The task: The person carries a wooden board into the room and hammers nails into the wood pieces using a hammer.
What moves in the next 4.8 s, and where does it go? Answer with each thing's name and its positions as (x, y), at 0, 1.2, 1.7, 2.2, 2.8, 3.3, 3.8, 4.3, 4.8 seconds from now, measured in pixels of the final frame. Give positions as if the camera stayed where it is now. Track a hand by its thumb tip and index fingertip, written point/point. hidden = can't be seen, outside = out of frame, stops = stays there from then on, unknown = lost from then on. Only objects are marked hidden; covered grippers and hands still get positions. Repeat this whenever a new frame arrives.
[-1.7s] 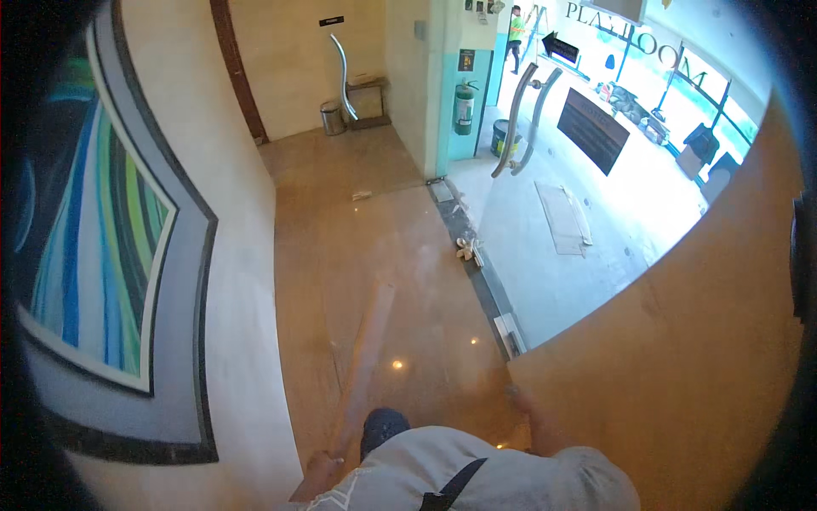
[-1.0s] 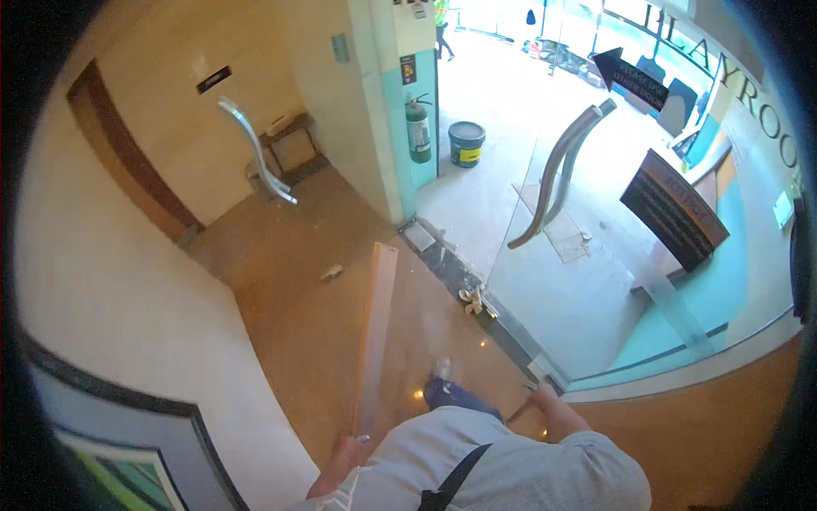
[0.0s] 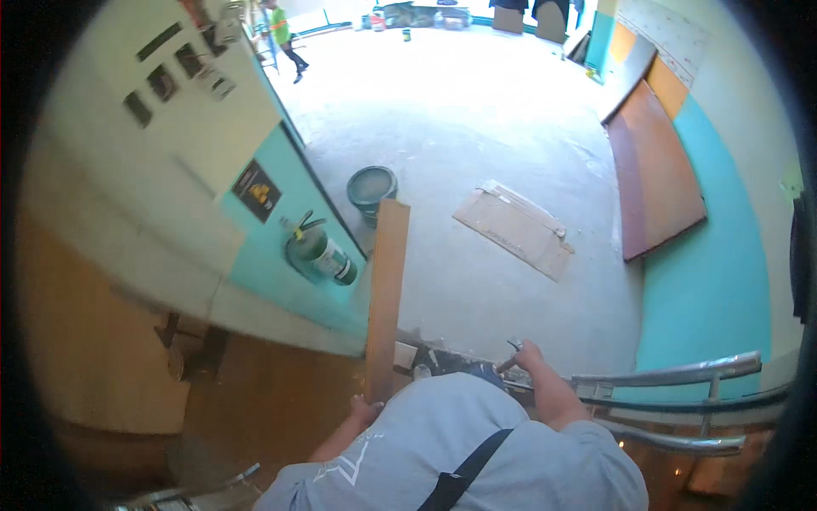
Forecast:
long plywood board: (386, 304) (396, 125) (374, 95) (353, 77) (317, 65) (307, 41) (297, 18) (269, 20) (260, 28)
claw hammer with wooden handle: (509, 360) (518, 163) (467, 103) (433, 69) (365, 41) (325, 30) (286, 18) (271, 30) (258, 42)
left hand: (383, 405)/(366, 400) (405, 170)/(393, 178) (387, 121)/(379, 131) (367, 94)/(360, 104) (324, 76)/(320, 82) (301, 57)/(299, 60) (287, 44)/(287, 44) (269, 37)/(266, 36) (266, 37)/(264, 38)
right hand: (513, 356)/(519, 349) (518, 166)/(521, 164) (483, 121)/(484, 121) (432, 66)/(436, 66) (398, 62)/(399, 64) (327, 27)/(326, 29) (298, 13)/(298, 13) (274, 19)/(273, 20) (264, 27)/(263, 28)

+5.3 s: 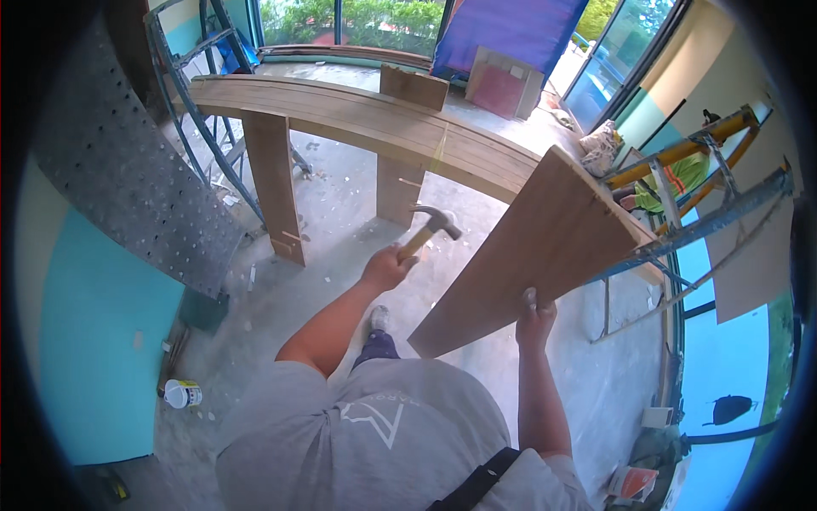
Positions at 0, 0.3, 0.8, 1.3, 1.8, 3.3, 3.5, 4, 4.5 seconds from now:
long plywood board: (526, 262) (504, 192) (489, 164) (479, 169) (465, 129) (463, 137) (460, 135) (458, 131) (453, 131)
claw hammer with wooden handle: (420, 238) (384, 241) (393, 230) (416, 211) stops
left hand: (415, 259)/(403, 254) (380, 257)/(367, 258) (389, 244)/(377, 243) (409, 223)/(399, 222) (410, 221)/(402, 219) stops
right hand: (524, 288)/(525, 281) (514, 210)/(512, 210) (494, 183)/(493, 186) (485, 183)/(484, 185) (492, 118)/(510, 93) (494, 115)/(499, 99) (492, 112)/(499, 98) (490, 110)/(494, 96) (486, 113)/(492, 98)

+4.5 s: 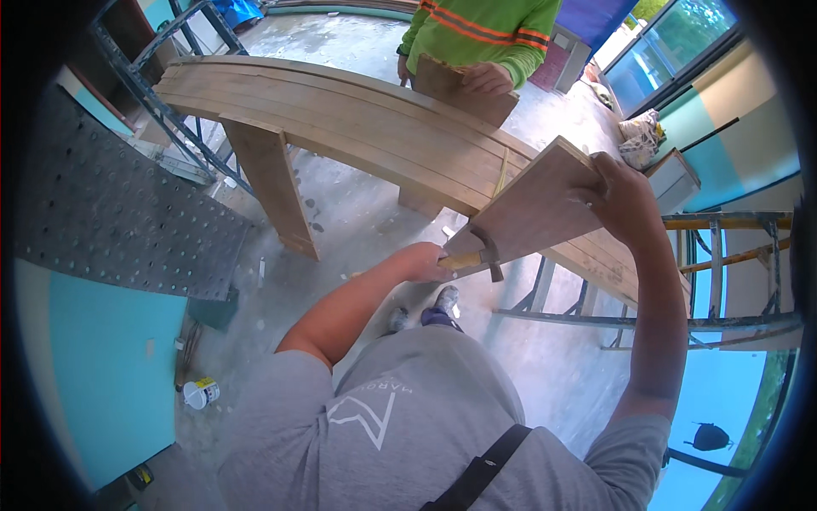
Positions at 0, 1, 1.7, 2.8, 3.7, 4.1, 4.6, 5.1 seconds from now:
long plywood board: (530, 208) (530, 217) (535, 224) (537, 242) stops
claw hammer with wooden handle: (454, 261) (443, 256) (439, 256) (431, 242) stops
left hand: (451, 276)/(443, 264) (445, 269)/(441, 256) (441, 270)/(429, 254) (422, 253)/(414, 246) (422, 251)/(416, 243) (422, 257)/(414, 247) (422, 252)/(413, 244) (419, 248)/(413, 241)
right hand: (582, 195)/(594, 171) (597, 200)/(600, 167) (584, 192)/(598, 165) (569, 177)/(584, 150) (567, 177)/(582, 149) (565, 175)/(582, 154) (567, 175)/(584, 153) (567, 166)/(583, 144)

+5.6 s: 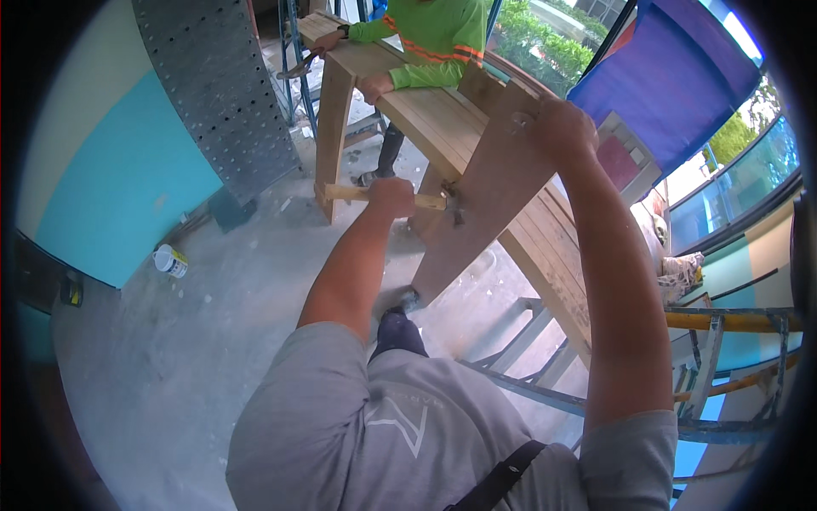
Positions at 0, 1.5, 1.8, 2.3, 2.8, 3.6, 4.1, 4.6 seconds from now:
long plywood board: (488, 194) (491, 194) (488, 188) (482, 202) (472, 201) (494, 188) (509, 207) (509, 207)
claw hammer with wooden handle: (411, 199) (406, 215) (400, 213) (403, 221) (438, 276) (390, 304) (402, 338) (440, 325)
left hand: (402, 207)/(398, 201) (384, 224)/(378, 217) (379, 221)/(372, 217) (384, 225)/(376, 221) (422, 291)/(414, 285) (370, 323)/(364, 317) (390, 359)/(378, 357) (414, 340)/(406, 326)
right hand: (518, 123)/(539, 117) (519, 132)/(537, 124) (520, 131)/(535, 123) (522, 124)/(532, 116) (521, 114)/(525, 109) (519, 134)/(545, 82) (542, 212)/(590, 182) (503, 270)/(494, 263)

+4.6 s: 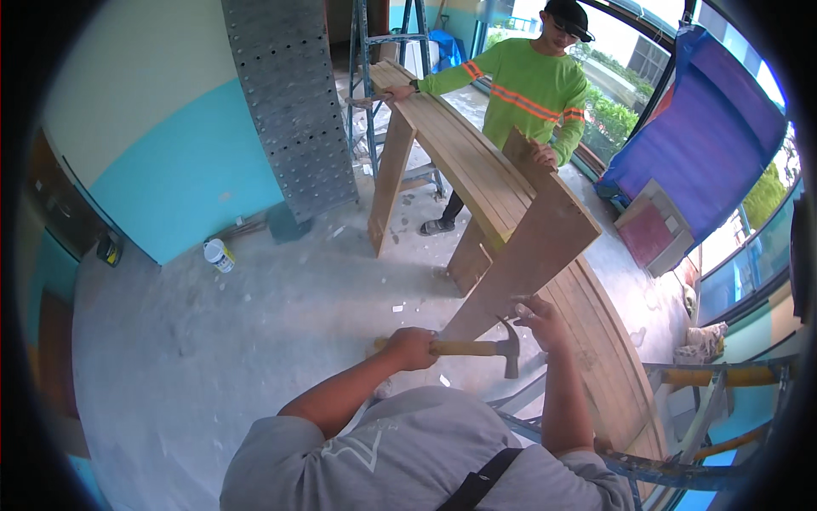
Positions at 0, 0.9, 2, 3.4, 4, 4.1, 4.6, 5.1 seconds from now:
long plywood board: (530, 255) (530, 255) (530, 255) (530, 255) (530, 255) (530, 255) (530, 255) (524, 272)
claw hammer with wooden handle: (460, 347) (468, 350) (541, 338) (611, 304) (607, 320) (603, 330) (409, 349) (341, 357)
left hand: (435, 356)/(431, 343) (437, 365)/(439, 353) (545, 342)/(544, 345) (615, 318)/(612, 304) (613, 330)/(607, 316) (602, 339)/(596, 323) (424, 362)/(409, 358) (345, 361)/(348, 358)
right hand: (518, 307)/(513, 301) (519, 315)/(508, 321) (573, 351)/(578, 346) (597, 352)/(606, 342) (577, 354)/(580, 348) (583, 354)/(586, 349) (573, 308)/(584, 304) (521, 287)/(534, 278)

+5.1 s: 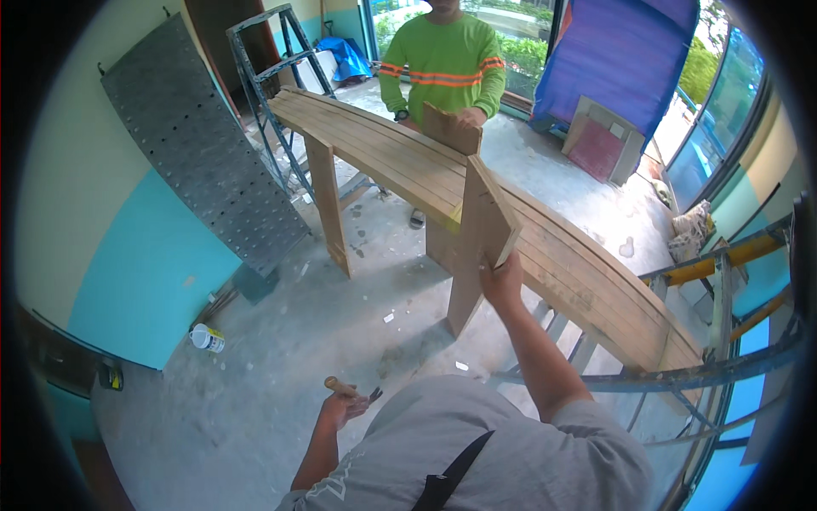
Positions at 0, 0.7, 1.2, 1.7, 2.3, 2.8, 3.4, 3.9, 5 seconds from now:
long plywood board: (480, 243) (517, 304) (558, 309) (593, 297) (601, 295) (591, 301) (591, 302) (601, 295) (603, 307)
claw hammer with wooden handle: (350, 391) (408, 308) (455, 314) (507, 298) (568, 304) (578, 267) (588, 270) (567, 331) (585, 276)
left hand: (354, 393)/(357, 388) (400, 343)/(403, 302) (452, 353)/(447, 306) (507, 334)/(498, 320) (559, 286)/(567, 277) (567, 277)/(570, 265) (563, 279)/(566, 275) (570, 294)/(579, 289) (567, 282)/(572, 279)
right hand: (484, 258)/(493, 244) (539, 319)/(547, 303) (594, 302)/(596, 294) (623, 289)/(618, 284) (627, 293)/(621, 291) stops

